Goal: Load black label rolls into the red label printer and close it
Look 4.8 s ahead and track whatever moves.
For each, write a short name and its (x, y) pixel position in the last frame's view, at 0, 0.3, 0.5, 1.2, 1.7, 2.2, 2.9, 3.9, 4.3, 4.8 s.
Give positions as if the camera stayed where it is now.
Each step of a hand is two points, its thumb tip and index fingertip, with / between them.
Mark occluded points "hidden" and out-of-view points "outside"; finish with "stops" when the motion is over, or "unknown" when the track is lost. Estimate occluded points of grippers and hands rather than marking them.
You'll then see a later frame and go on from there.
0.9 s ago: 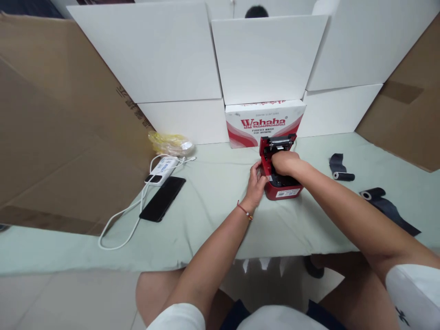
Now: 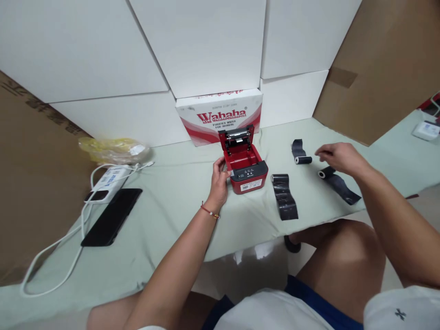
black label roll: (331, 177) (331, 174) (331, 175) (325, 159) (255, 161) (242, 157) (241, 163) stops
left hand: (229, 170)/(225, 158) (229, 170)/(225, 158) (229, 170)/(226, 159) (230, 171)/(226, 158) (228, 171)/(223, 159) (247, 184)/(248, 171) (248, 186)/(256, 175) (238, 183)/(237, 168) (231, 175)/(217, 153) (231, 176)/(218, 153)
right hand: (318, 157)/(313, 158) (336, 163)/(332, 165) (330, 162)/(334, 162) (331, 147)/(329, 156) (261, 158)/(255, 151) (248, 156)/(243, 150) (237, 131)/(233, 128) (264, 169)/(242, 164) (266, 189)/(240, 182) (261, 186)/(240, 181)

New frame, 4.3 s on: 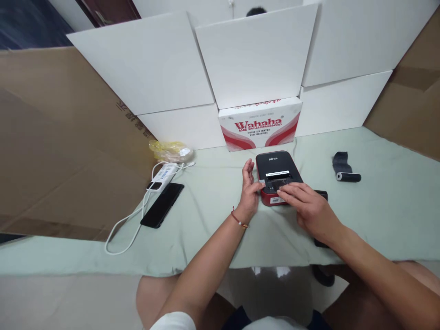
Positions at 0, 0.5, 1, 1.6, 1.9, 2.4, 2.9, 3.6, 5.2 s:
black label roll: (321, 196) (321, 196) (321, 196) (321, 196) (329, 202) (281, 171) (272, 173) (276, 172) hidden
black label roll: (274, 172) (274, 172) (304, 178) (346, 185) (346, 190) stops
left hand: (262, 184)/(250, 160) (261, 184)/(251, 160) (263, 182)/(257, 166) (262, 181)/(258, 166) (262, 181)/(259, 166) (263, 182)/(257, 167) (263, 182)/(257, 166) (257, 175)/(252, 164) (268, 181)/(248, 152)

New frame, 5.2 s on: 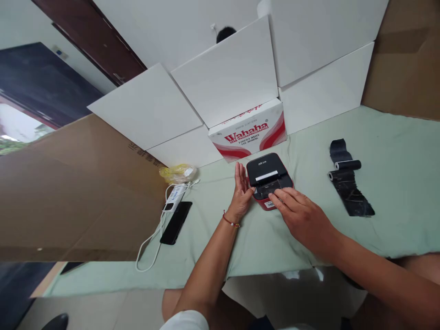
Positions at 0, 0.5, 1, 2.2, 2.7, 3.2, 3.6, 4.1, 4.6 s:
red label printer: (269, 179) (270, 181) (270, 181) (267, 178) (274, 204) (269, 212) (271, 212) stops
black label roll: hidden (262, 177) (260, 178) (318, 198) stops
black label roll: (345, 183) hidden hidden (341, 187) (352, 191) (281, 209) (271, 206) (270, 206) (272, 209)
left hand: (257, 187)/(236, 163) (245, 183)/(239, 190) (243, 182)/(238, 193) (286, 206)/(277, 187) (299, 250)/(288, 221) (244, 263)/(250, 258) (270, 266)/(273, 242) (284, 254)/(283, 231) (288, 259)/(292, 237)
right hand: (285, 208)/(269, 196) (268, 174)/(267, 172) (269, 178)/(270, 172) (342, 183)/(335, 178) (357, 181)/(350, 176) (276, 211)/(268, 203) (271, 199)/(268, 197) (262, 206)/(259, 202) (276, 191)/(261, 189)

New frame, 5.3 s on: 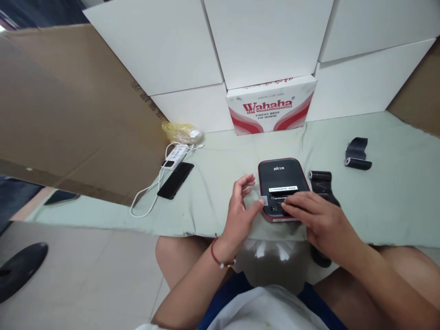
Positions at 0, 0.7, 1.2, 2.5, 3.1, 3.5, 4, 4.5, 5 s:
black label roll: (321, 182) (321, 182) hidden hidden (280, 188) (279, 183) (279, 183) hidden hidden
black label roll: (280, 186) (280, 186) (285, 185) (348, 196) stops
left hand: (264, 200)/(255, 178) (266, 200)/(256, 165) (251, 173)/(243, 171) (244, 177)/(244, 177) (253, 191)/(250, 185) (248, 188)/(243, 182) (250, 147)/(252, 140) (265, 182)/(279, 179) (271, 197)/(274, 184)
right hand: (314, 216)/(282, 205) (308, 217)/(282, 208) (293, 189)/(289, 185) unknown

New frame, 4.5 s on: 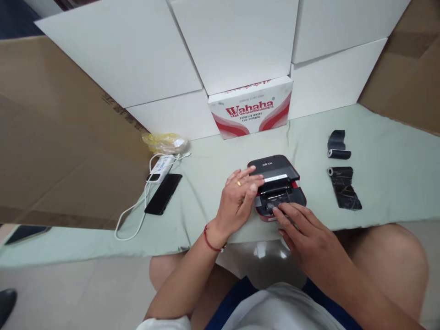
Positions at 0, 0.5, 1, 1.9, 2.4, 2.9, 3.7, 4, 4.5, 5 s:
black label roll: hidden hidden hidden (329, 157) (313, 182) stops
black label roll: (342, 180) (342, 180) (342, 180) (342, 180) (344, 177) (320, 196) (270, 186) (272, 180) (278, 176) (279, 177)
left hand: (255, 183)/(269, 178) (264, 197)/(265, 184) (263, 198)/(247, 164) (242, 192)/(233, 195) (239, 177)/(238, 193) (238, 171)/(240, 193) (250, 180)/(249, 184) (250, 181)/(249, 185) (270, 182)/(270, 181) (273, 181)/(273, 179)
right hand: (287, 227)/(272, 209) (290, 226)/(271, 210) (288, 224)/(272, 211) (324, 164)/(317, 155) (343, 173)/(336, 164) (314, 185)/(312, 179) (268, 186)/(262, 183) (278, 213)/(270, 202) (286, 213)/(274, 204) (288, 215)/(274, 202)

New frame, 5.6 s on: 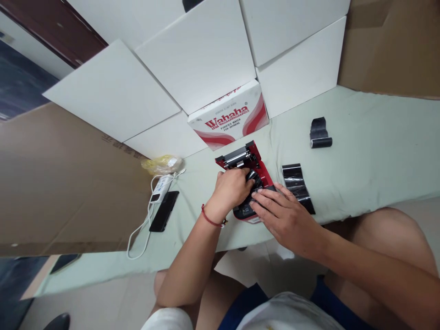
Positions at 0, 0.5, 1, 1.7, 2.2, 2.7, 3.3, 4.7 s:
black label roll: (250, 178) (253, 181) (240, 188) (240, 188) hidden hidden (244, 188) (311, 165)
left hand: (252, 179)/(250, 182) (246, 180)/(254, 174) (216, 166)/(221, 153) (227, 173)/(239, 167) (237, 190)/(248, 191) (237, 200)/(220, 172) (221, 190)/(222, 190) (207, 176)/(216, 181)
right hand: (264, 216)/(249, 205) (264, 217)/(249, 206) (267, 219)/(251, 209) (266, 223)/(249, 213) (267, 219)/(249, 213) (266, 219)/(243, 213) (256, 179)/(253, 178) (321, 161)/(314, 159)

